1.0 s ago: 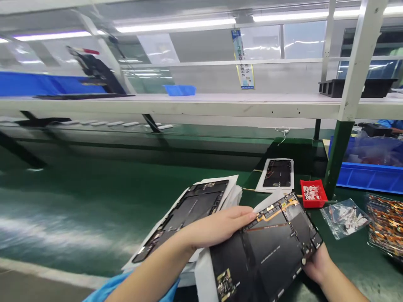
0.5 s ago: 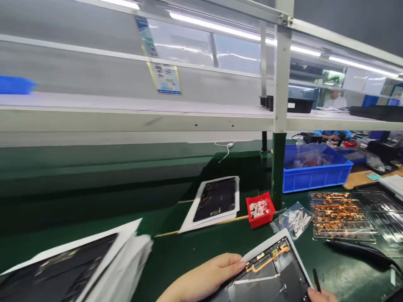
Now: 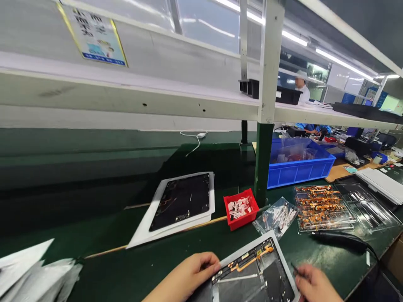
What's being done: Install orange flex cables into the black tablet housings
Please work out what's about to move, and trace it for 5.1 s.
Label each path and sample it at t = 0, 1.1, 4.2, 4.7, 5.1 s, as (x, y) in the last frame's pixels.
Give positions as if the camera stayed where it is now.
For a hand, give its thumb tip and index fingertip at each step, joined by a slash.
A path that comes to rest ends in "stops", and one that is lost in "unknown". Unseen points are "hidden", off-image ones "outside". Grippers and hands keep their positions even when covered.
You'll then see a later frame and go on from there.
black tablet housing on white foam sheet: (253, 284) (245, 288) outside stops
black tweezers: (296, 269) (301, 246) stops
left hand: (223, 265)/(216, 277) (222, 275)/(213, 296) unknown
right hand: (297, 274)/(296, 270) (312, 193)/(312, 193) (346, 191)/(348, 186) (341, 187)/(343, 183) (333, 183)/(333, 182)

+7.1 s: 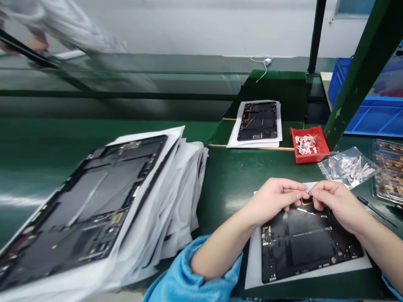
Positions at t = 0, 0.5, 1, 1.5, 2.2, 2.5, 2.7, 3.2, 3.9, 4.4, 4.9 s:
black tablet housing on white foam sheet: (309, 242) (309, 242) (309, 242) (309, 242) (311, 251) (313, 255) (311, 258) (313, 244) (310, 236) stops
left hand: (308, 197)/(310, 192) (299, 196)/(305, 196) (302, 189)/(305, 189) (261, 205)/(255, 214) (267, 212)/(267, 207) (280, 214)/(282, 203) (287, 193)/(289, 194) (299, 192)/(303, 193) (292, 188)/(305, 195) (302, 195)/(308, 199) (297, 194)/(307, 195)
right hand: (310, 191)/(313, 200) (317, 182)/(317, 187) (316, 185)/(314, 190) (319, 187)/(322, 193) (315, 188)/(319, 194) (319, 189)/(323, 196) (329, 180)/(330, 189) (316, 192)/(312, 193) (315, 194)/(311, 195) stops

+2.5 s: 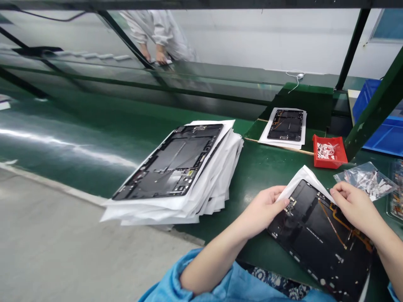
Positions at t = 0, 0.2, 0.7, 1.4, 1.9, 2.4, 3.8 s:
black tablet housing on white foam sheet: (320, 239) (319, 239) (321, 228) (319, 222) (319, 223) (319, 223) (315, 225)
left hand: (296, 201)/(297, 196) (304, 185)/(304, 189) (313, 188)/(317, 191) (307, 184)/(318, 193) (315, 192)/(321, 197) (312, 190)/(320, 193) (311, 194)/(316, 189)
right hand: (331, 192)/(334, 201) (342, 185)/(342, 194) (329, 192)/(325, 193) (327, 194)/(323, 195) (327, 195)/(322, 197) (326, 194)/(323, 196) (322, 195)/(320, 198)

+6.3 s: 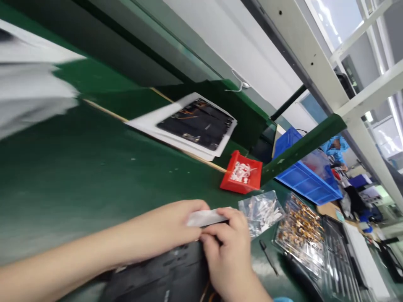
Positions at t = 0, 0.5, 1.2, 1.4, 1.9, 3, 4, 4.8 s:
black tablet housing on white foam sheet: (165, 277) outside outside outside outside outside outside outside
left hand: (204, 227)/(206, 227) (204, 237)/(210, 230) (206, 254)/(213, 230) (207, 255)/(213, 227) (209, 257)/(215, 225) (211, 256)/(218, 227) (211, 257)/(218, 230) (211, 251)/(220, 227)
right hand: (204, 236)/(198, 234) (201, 240)/(197, 239) (215, 250)/(213, 229) (217, 250)/(211, 234) (217, 252)/(214, 245) (218, 251)/(218, 245) (217, 254)/(216, 245) (231, 246)/(229, 241)

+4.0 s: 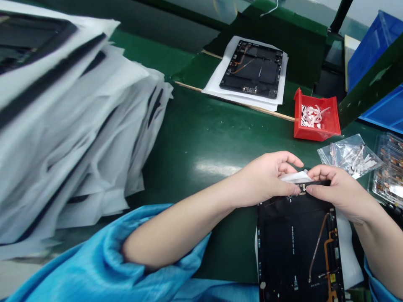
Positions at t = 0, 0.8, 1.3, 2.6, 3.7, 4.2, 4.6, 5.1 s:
black tablet housing on white foam sheet: (299, 245) (298, 242) (297, 241) (297, 237) stops
left hand: (302, 195)/(301, 170) (300, 189)/(302, 168) (299, 189)/(302, 170) (290, 183)/(301, 170) (289, 180)/(298, 174) (287, 182)/(305, 172) (290, 187)/(305, 184) (293, 190)/(303, 184)
right hand: (307, 192)/(303, 183) (318, 186)/(315, 181) (310, 187)/(309, 191) (308, 184)/(302, 188) (311, 182)/(307, 188) (313, 181)/(309, 186) (315, 183)/(313, 185) (312, 182)/(309, 186)

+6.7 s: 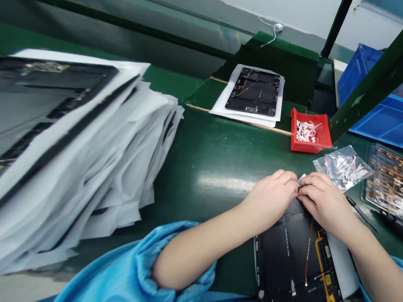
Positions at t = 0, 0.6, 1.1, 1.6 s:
right hand: (300, 194)/(298, 198) (304, 190)/(301, 194) (305, 190)/(302, 192) (305, 189)/(301, 190)

